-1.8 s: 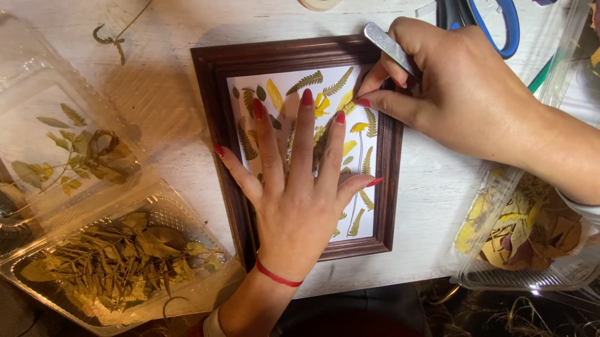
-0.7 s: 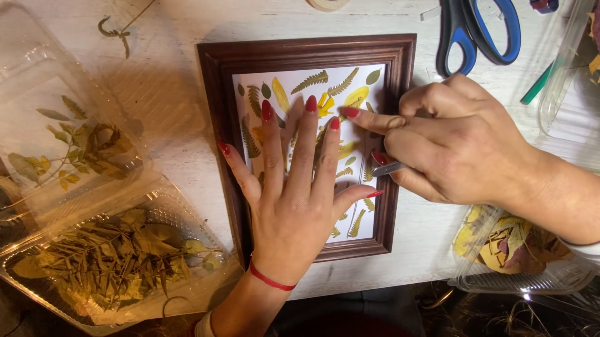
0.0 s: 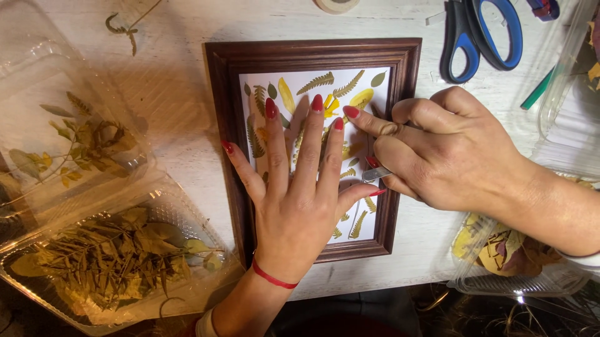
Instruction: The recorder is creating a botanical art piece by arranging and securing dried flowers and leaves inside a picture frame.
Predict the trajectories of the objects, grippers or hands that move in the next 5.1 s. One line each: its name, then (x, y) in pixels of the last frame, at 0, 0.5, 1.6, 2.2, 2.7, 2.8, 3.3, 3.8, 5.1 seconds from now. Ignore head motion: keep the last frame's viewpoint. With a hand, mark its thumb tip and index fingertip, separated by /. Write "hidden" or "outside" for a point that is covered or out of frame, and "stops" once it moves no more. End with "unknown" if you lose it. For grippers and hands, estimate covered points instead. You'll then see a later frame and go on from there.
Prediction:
metal tweezers: (377, 174) (380, 179) (407, 176) (510, 132) (571, 206) (565, 236) (519, 239) (512, 160) (398, 142)
left hand: (375, 191)/(332, 128) (376, 192)/(333, 129) (382, 201)/(331, 127) (383, 209)/(348, 127) (277, 256)/(218, 171) (281, 248)/(226, 167) (322, 258)/(247, 183) (356, 244)/(334, 174) (361, 241)/(335, 161)
right hand: (384, 169)/(405, 156) (384, 172)/(396, 156) (391, 175)/(421, 163) (483, 125)/(492, 164) (533, 188)/(493, 198) (535, 205)/(501, 206) (536, 217)/(481, 235) (567, 144)/(511, 138) (378, 137)/(388, 133)

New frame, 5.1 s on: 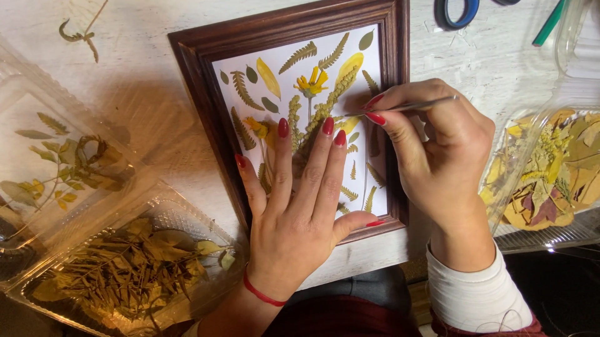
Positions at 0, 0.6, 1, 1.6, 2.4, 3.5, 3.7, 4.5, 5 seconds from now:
metal tweezers: (401, 108) (433, 103) (401, 117) (447, 111) (409, 129) (408, 127) (405, 130) (466, 131) (478, 138)
left hand: (376, 217)/(336, 139) (373, 219)/(334, 137) (374, 218)/(333, 138) (373, 219)/(331, 135) (375, 221)/(322, 132) (330, 181)/(318, 134) (331, 179)/(317, 133) (385, 184)/(374, 111) (418, 197)/(382, 108)
right hand: (379, 106)/(388, 100) (403, 102)/(413, 99) (380, 109)/(392, 106) (411, 104)/(424, 106) (395, 114)/(400, 115) (391, 114)/(403, 113) (393, 118)/(399, 120) (437, 125)/(446, 126) (450, 131)/(458, 134)

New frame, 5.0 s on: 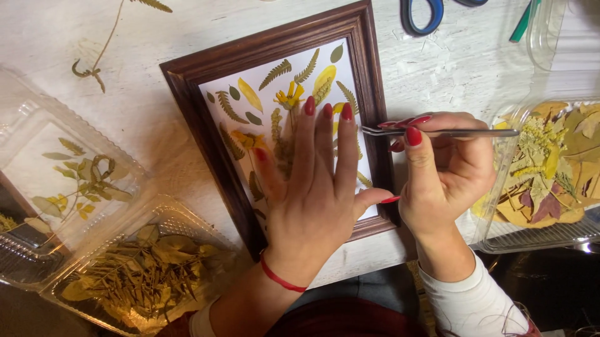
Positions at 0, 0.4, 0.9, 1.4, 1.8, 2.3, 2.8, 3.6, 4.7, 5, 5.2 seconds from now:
wooden picture frame with pressed flowers: (288, 140) (288, 140) (288, 140) (288, 140) (288, 140) (288, 140) (295, 150) (318, 148) outside (239, 26) (261, 53)
metal tweezers: (441, 133) (465, 129) (497, 143) (502, 228) (454, 241) (430, 247) (422, 235) (464, 248) (429, 100) (419, 124) (426, 140)
left hand: (393, 194)/(342, 112) (347, 232)/(317, 196) (348, 320)/(347, 310) (266, 294)/(233, 267) (182, 199)/(114, 154) (141, 44)/(124, 9) (152, 39)/(159, 48) (139, 49)/(152, 42) unknown
right hand: (414, 129)/(423, 131) (443, 127)/(453, 128) (506, 142)/(468, 160) (447, 219)/(476, 229) (417, 238)/(435, 245) (401, 252)/(416, 213) (396, 239)/(399, 213) (420, 238)/(432, 239) (409, 93)/(389, 88) (399, 122)/(386, 114) (405, 136)/(394, 132)

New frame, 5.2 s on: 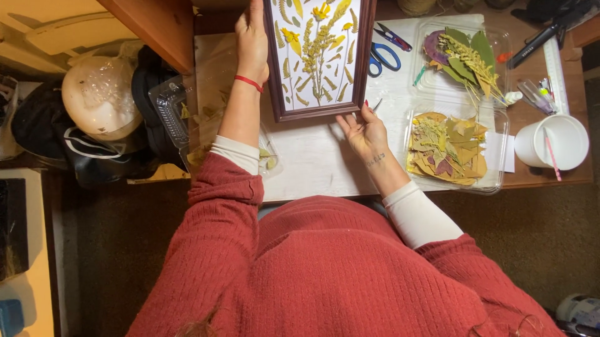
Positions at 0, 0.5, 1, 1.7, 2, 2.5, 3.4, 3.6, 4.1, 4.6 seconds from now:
wooden picture frame with pressed flowers: (318, 51) (316, 55) (319, 54) (315, 61) (315, 61) (321, 81) (319, 98) stops
metal tweezers: (375, 108) (378, 109) (382, 109) (392, 106) (393, 107) (413, 83) (373, 80) hidden hidden hidden
left hand: (253, 1)/(268, 5) (252, 7)/(270, 10) (254, 4)/(271, 4) (253, 14)/(256, 23) (256, 16)/(271, 12) (270, 34)/(277, 41) (269, 57)/(273, 69) (270, 59)/(273, 70) (270, 61)/(279, 74) (277, 63)/(279, 72)
right hand: (366, 106)/(361, 102) (368, 108)/(363, 104) (371, 108)/(368, 104) (375, 104)/(372, 106) (375, 104)/(373, 109) (416, 75)/(402, 82) (373, 90)/(381, 80) (361, 73)/(360, 77) (353, 85)/(352, 84) (354, 84)/(353, 85)

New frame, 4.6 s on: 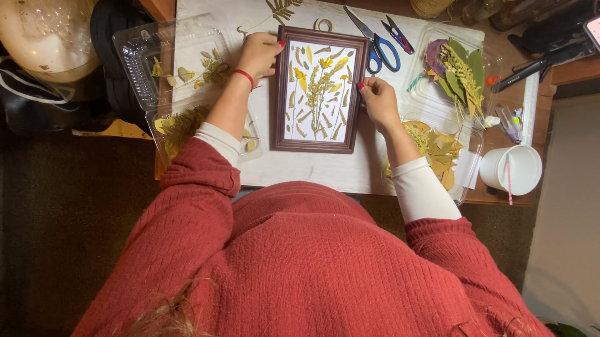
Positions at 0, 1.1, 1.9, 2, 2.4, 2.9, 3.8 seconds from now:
wooden picture frame with pressed flowers: (320, 92) (350, 47) (486, 102) hidden hidden hidden (346, 70)
left hand: (282, 40)/(282, 50) outside outside outside outside (262, 9)/outside (280, 12)/(273, 1)
right hand: (360, 86)/(359, 86) (394, 38)/(396, 27) (514, 62)/(509, 37) (551, 52)/(540, 27) outside/(592, 76) (542, 86)/(539, 61) (381, 75)/(394, 44)

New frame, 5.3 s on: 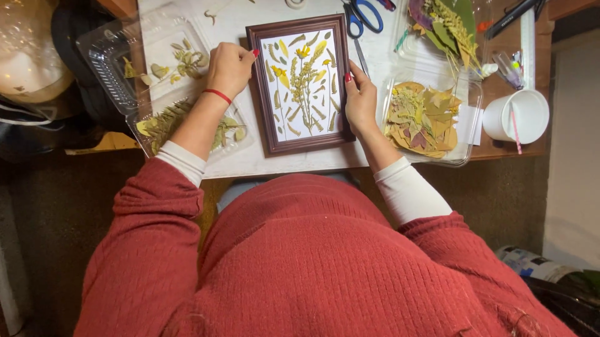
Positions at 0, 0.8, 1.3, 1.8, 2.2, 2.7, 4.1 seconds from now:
wooden picture frame with pressed flowers: (302, 86) (301, 93) (283, 105) stops
small roll of white tape: (295, 2) hidden hidden hidden (276, 158) (263, 173) (266, 175)
right hand: (348, 75)/(350, 60) (344, 90)/(349, 81) (342, 98)/(347, 89) (356, 89)/(354, 80) (296, 168)/(290, 145) (281, 192)/(276, 176) (287, 187)/(287, 176)

